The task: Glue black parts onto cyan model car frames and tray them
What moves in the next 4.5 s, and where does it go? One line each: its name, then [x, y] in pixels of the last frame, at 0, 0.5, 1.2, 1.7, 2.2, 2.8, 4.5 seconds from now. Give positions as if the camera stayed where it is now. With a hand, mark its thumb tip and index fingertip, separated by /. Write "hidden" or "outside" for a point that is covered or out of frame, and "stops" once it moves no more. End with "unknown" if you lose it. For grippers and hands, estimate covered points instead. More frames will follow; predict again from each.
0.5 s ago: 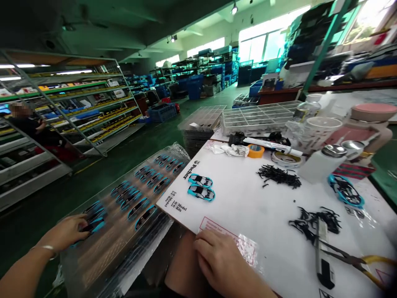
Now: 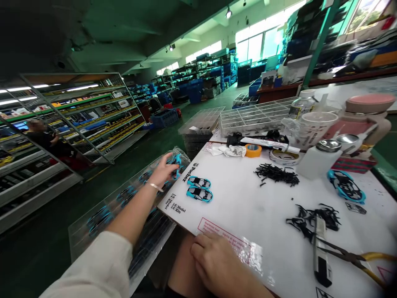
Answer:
cyan model car frame: [176, 165] [198, 172] stops
cyan model car frame: [100, 223] [100, 223] [100, 223] [100, 219] [147, 166] [202, 163] [206, 159]
cyan model car frame: [98, 216] [98, 216] [98, 216] [98, 216] [98, 216] [98, 216] [85, 195]
left hand: [179, 164]/[174, 155] [197, 161]/[193, 163] [108, 208]/[105, 206] [107, 218]/[104, 219] [146, 168]/[145, 168] [198, 159]/[196, 162] [93, 196]/[86, 197]

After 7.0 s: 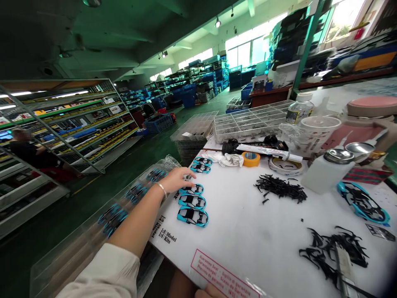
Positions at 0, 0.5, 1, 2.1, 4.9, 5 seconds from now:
cyan model car frame: [193, 217] [193, 217] [193, 217] [190, 212] [185, 194] [185, 194]
cyan model car frame: [191, 189] [192, 176] stops
cyan model car frame: hidden hidden hidden hidden [180, 261] [187, 256]
left hand: [195, 184]/[197, 177] [189, 177]/[197, 176] [185, 184]/[188, 181] [188, 220]/[195, 208] [178, 226]/[178, 219] [179, 235]/[178, 227]

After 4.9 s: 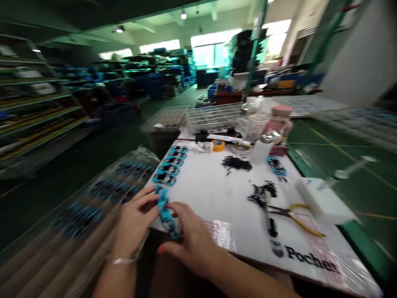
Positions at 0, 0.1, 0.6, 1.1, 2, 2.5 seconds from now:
cyan model car frame: [170, 222] [175, 218] [179, 195] [156, 193] [155, 193] [157, 187]
cyan model car frame: [161, 196] [164, 195] [148, 205] [145, 210] [150, 211] [154, 199]
left hand: [165, 198]/[163, 194] [167, 204]/[164, 200] [147, 205]/[146, 196] [147, 211]/[136, 222] [151, 212]/[144, 216] [157, 199]/[151, 198]
right hand: [158, 249]/[167, 205] [173, 227]/[169, 204] [179, 204]/[181, 205] [150, 196]/[154, 192] [163, 191]/[162, 188] [183, 214]/[178, 214]

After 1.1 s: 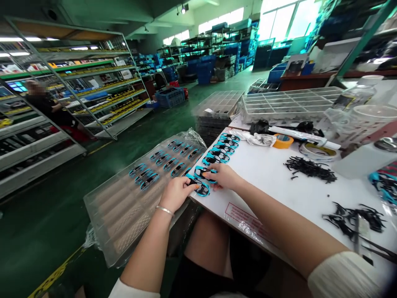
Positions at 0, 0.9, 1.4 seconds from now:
cyan model car frame: [198, 185] [201, 188] [204, 178]
left hand: [200, 186]/[189, 192] [202, 188]/[195, 190] [208, 180]/[201, 177]
right hand: [203, 174]/[205, 172] [215, 174]/[213, 171] [237, 201]/[231, 200]

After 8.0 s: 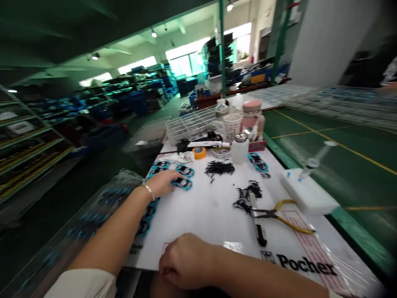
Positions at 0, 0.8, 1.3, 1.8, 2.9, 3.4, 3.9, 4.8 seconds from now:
cyan model car frame: hidden [2, 294] [29, 274] outside [171, 217] [177, 217] [200, 189] [224, 203]
clear glue syringe with blue tip: [315, 161] [315, 161] [315, 161] [315, 161] [315, 161] hidden hidden [251, 184]
left hand: [171, 190]/[181, 179] [130, 189]/[131, 185] [58, 261]/[51, 260] [23, 254]/[16, 257] [169, 213]/[180, 199] [178, 215]/[187, 207] [205, 187]/[212, 182] [230, 217]/[228, 196]
right hand: [164, 279]/[161, 275] [168, 273]/[167, 283] unknown

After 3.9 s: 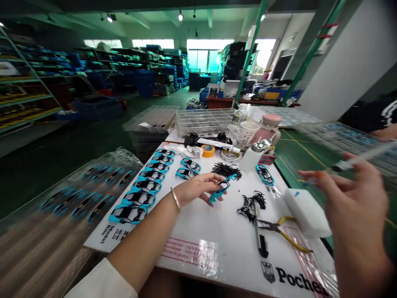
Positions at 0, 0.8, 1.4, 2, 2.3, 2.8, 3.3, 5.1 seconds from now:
cyan model car frame: [222, 189] [234, 208] [235, 209] [235, 209] [235, 208] [236, 208] [234, 207] [236, 204]
clear glue syringe with blue tip: hidden [288, 197] [292, 206] [289, 207] [289, 207] [289, 207] [290, 207] [323, 191]
left hand: [221, 187]/[227, 184] [240, 223]/[236, 201] [240, 222]/[238, 204] [240, 221]/[238, 203] [241, 221]/[239, 204] [241, 222]/[239, 204] [238, 221]/[238, 203] [224, 211]/[237, 197]

